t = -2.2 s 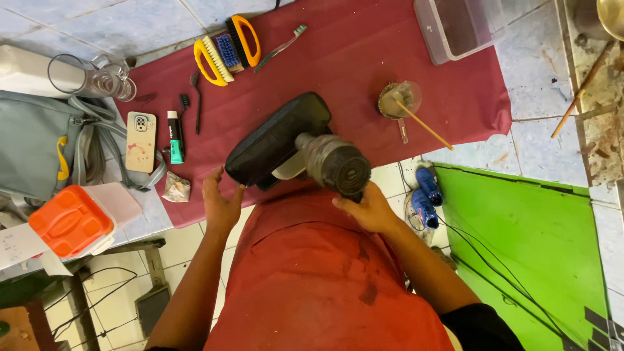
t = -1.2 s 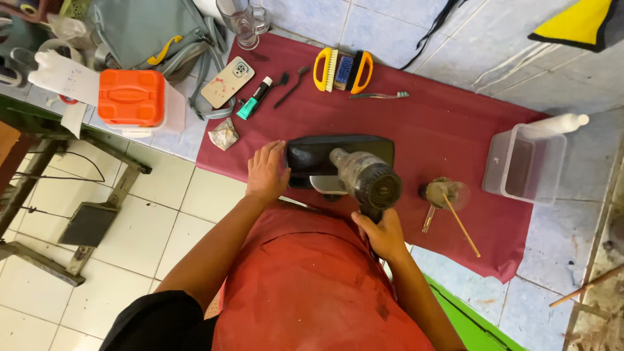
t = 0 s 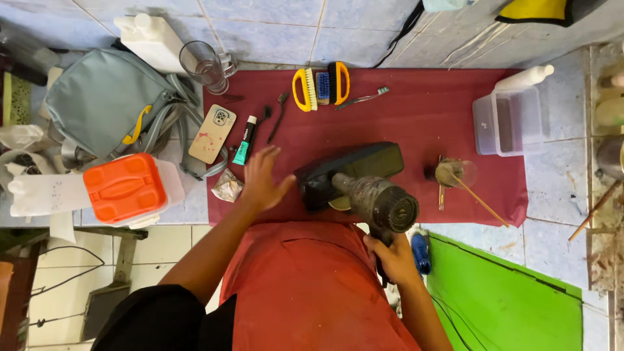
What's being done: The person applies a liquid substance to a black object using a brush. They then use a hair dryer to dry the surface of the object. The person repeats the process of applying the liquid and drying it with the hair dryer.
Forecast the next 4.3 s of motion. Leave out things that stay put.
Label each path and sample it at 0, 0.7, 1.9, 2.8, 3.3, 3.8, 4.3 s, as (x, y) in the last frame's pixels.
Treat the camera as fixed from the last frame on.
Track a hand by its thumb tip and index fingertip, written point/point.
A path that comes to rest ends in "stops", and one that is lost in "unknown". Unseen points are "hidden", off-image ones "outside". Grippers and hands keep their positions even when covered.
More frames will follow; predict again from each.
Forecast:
grey and gold hair dryer: (380, 203) (388, 211) (391, 216) (418, 204) (406, 199) (376, 198) (385, 209)
smartphone in beige case: (212, 134) (214, 125) (214, 119) (211, 133) stops
left hand: (292, 178)/(278, 149) (225, 139)/(211, 124) (227, 128)/(201, 117) (317, 219)/(304, 175) (326, 219)/(300, 182) (319, 216)/(296, 176) (317, 215)/(313, 172)
right hand: (365, 240)/(367, 247) (363, 242)/(366, 252) (365, 245)/(371, 251) (401, 237)/(405, 246) (398, 236)/(404, 242) (376, 233)/(379, 234) (379, 241)/(382, 245)

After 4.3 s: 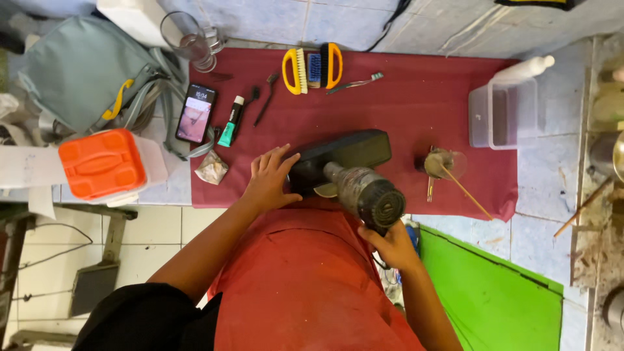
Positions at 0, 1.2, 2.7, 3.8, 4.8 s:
grey and gold hair dryer: (369, 196) (417, 190) (385, 210) (387, 212) (371, 202)
left hand: (300, 200)/(298, 155) (317, 193)/(317, 154) (217, 121)/(195, 98) (222, 132)/(220, 126) unknown
right hand: (361, 227)/(364, 232) (399, 220)/(401, 231) (360, 237)/(362, 255) (348, 229)/(346, 240) (350, 232)/(353, 236)

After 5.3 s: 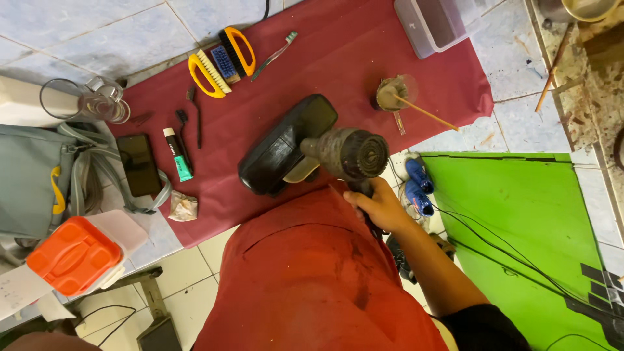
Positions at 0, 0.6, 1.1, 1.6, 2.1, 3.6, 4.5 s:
grey and gold hair dryer: (351, 154) (353, 151) (354, 145) (353, 144) (315, 174) (341, 143) (388, 168)
right hand: (346, 194)/(355, 206) (360, 190)/(370, 194) (362, 184)/(375, 186) (357, 184)/(368, 188) (333, 206)/(355, 214) (350, 181)/(364, 188) (396, 198)/(393, 187)

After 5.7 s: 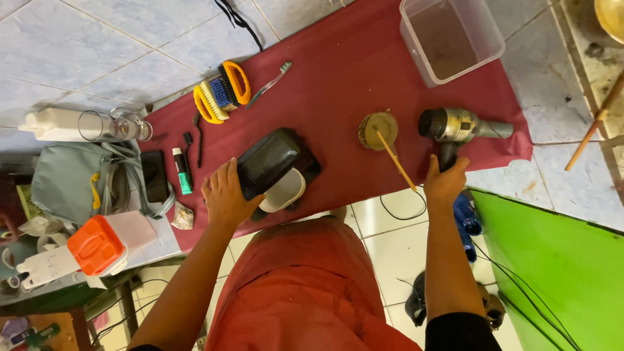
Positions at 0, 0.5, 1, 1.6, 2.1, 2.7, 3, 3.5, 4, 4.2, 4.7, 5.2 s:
long yellow-handled paintbrush: (396, 161) (396, 161) (396, 161) (393, 175) (393, 176) (400, 181) (403, 188) (409, 193) (410, 193) (408, 189) (332, 220) (307, 219)
right hand: (433, 157)/(453, 161) (426, 156)/(451, 158) (378, 170)/(412, 147) (392, 163)/(385, 160) (396, 171)/(390, 165) (402, 176)/(397, 172) (397, 177)/(401, 178) (397, 179)/(400, 180) (400, 178)/(402, 177) (403, 182)/(404, 180) (323, 208)/(323, 209) (297, 210)/(297, 210)

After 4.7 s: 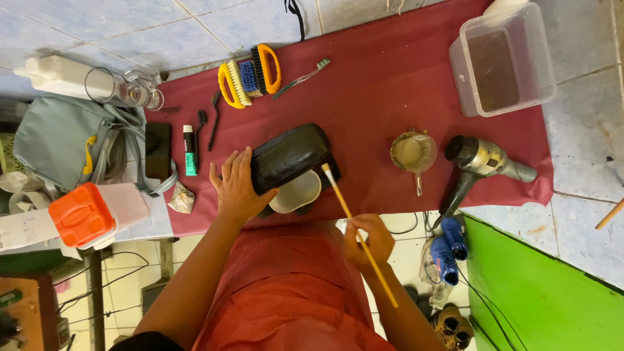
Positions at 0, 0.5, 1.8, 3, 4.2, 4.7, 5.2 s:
long yellow-handled paintbrush: (360, 235) (333, 229) (332, 224) (330, 224) (302, 232) (265, 249) (256, 256)
left hand: (276, 191)/(249, 148) (276, 192)/(250, 147) (274, 192)/(247, 148) (273, 192)/(246, 147) (249, 205)/(224, 161) (243, 204)/(219, 164) (242, 204)/(218, 163)
right hand: (353, 220)/(354, 222) (325, 218)/(325, 218) (325, 212)/(325, 212) (322, 212)/(321, 213) (291, 223)/(292, 224) (259, 237)/(260, 239) (252, 241)/(251, 244)

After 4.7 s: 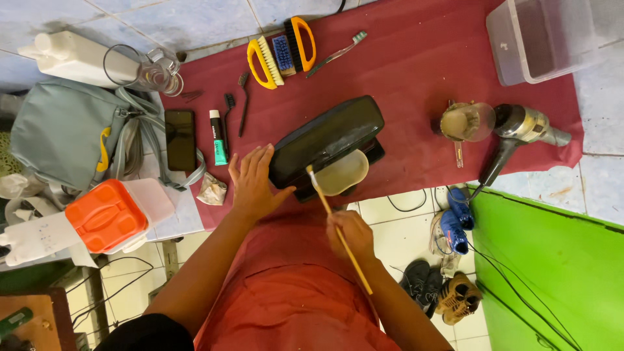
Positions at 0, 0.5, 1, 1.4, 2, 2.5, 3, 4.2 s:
long yellow-handled paintbrush: (339, 230) (329, 238) (351, 214) (352, 210) (351, 213) (394, 193) (426, 185) (380, 207)
right hand: (330, 218)/(332, 220) (322, 223)/(321, 227) (343, 205)/(342, 208) (344, 200)/(341, 201) (345, 200)/(343, 202) (383, 184)/(382, 185) (418, 173)/(416, 176) (372, 197)/(373, 199)

